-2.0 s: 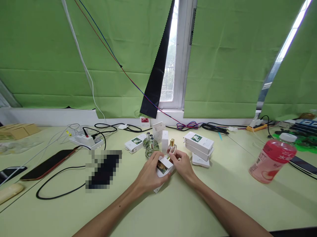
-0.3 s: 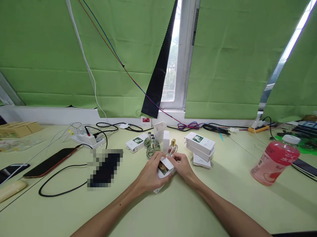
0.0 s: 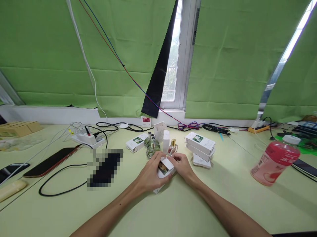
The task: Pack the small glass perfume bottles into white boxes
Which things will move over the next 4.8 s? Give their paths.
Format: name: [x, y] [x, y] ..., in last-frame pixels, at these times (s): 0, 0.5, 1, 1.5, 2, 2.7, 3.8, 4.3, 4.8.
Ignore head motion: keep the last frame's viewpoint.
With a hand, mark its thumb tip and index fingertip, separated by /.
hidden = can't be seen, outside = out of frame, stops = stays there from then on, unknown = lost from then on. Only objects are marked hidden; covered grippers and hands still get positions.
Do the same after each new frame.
white perfume box with dark yellow picture: [164, 171] [164, 171] [164, 171] [164, 171] [164, 170] [162, 164] [163, 160] [166, 160] [166, 160]
left hand: [169, 174]/[169, 160] [169, 174]/[169, 159] [169, 173]/[169, 160] [169, 172]/[169, 159] [168, 172]/[168, 158] [167, 164]/[161, 150] [165, 161]/[157, 148] [166, 161]/[154, 147] [166, 160]/[157, 149]
right hand: [168, 156]/[172, 165] [168, 155]/[172, 165] [169, 153]/[171, 165] [168, 154]/[172, 166] [169, 153]/[174, 165] [168, 158]/[170, 148] [167, 163]/[169, 144] [171, 162]/[174, 146] [172, 161]/[172, 148]

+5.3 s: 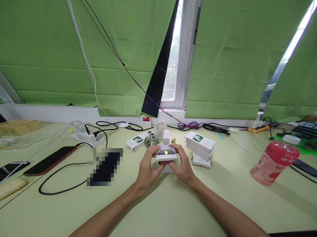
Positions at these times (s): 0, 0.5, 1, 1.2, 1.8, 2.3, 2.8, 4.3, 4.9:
right hand: [171, 161]/[169, 147] [171, 161]/[173, 147] [171, 159]/[175, 147] [172, 159]/[175, 147] [172, 159]/[175, 148] [172, 159]/[174, 148] [172, 159]/[170, 152] [175, 149]/[172, 153] [175, 149]/[172, 144]

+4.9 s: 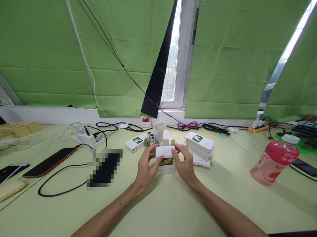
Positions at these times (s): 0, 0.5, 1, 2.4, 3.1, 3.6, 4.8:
right hand: [174, 150]/[171, 145] [174, 150]/[171, 149] [174, 149]/[170, 150] [173, 149]/[170, 151] [173, 149]/[170, 151] [173, 149]/[170, 152] [169, 153]/[168, 147]

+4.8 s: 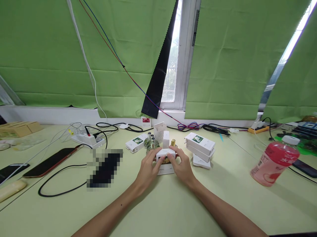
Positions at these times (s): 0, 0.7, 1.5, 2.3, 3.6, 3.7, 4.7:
white perfume box with dark yellow picture: [166, 162] [166, 162] [166, 163] [165, 163] [166, 163] [168, 162] [175, 154]
left hand: [163, 156]/[164, 149] [164, 156]/[163, 150] [167, 161]/[165, 150] [165, 158]/[163, 152] [165, 160]/[164, 154] [168, 164]/[166, 152] [166, 162]/[164, 150]
right hand: [170, 154]/[168, 147] [170, 154]/[169, 148] [171, 152]/[169, 145] [170, 152]/[167, 146] [163, 168]/[164, 150] [164, 165]/[166, 149] [170, 153]/[175, 144]

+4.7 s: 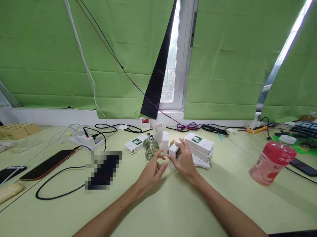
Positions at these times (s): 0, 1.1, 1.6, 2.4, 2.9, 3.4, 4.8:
white perfume box with dark yellow picture: [175, 155] [180, 147] stops
small glass perfume bottle with gold cap: [172, 143] [172, 143] [172, 143] [171, 149] [170, 152] stops
left hand: [165, 163]/[163, 150] [168, 166]/[168, 157] [168, 166]/[168, 158] [168, 167]/[169, 165] [168, 166]/[169, 166] [166, 165]/[168, 165] [155, 156]/[158, 153]
right hand: [170, 154]/[174, 144] [182, 149]/[177, 139] [180, 149]/[176, 139] [171, 160]/[170, 141] [171, 159]/[168, 142] stops

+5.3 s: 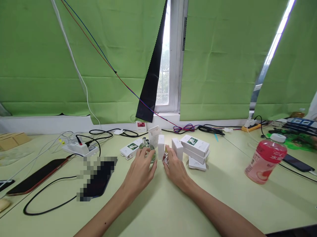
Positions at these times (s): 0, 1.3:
white perfume box with raised flap: [154, 136] [155, 127]
left hand: [154, 159]/[157, 153] [152, 129]/[154, 127]

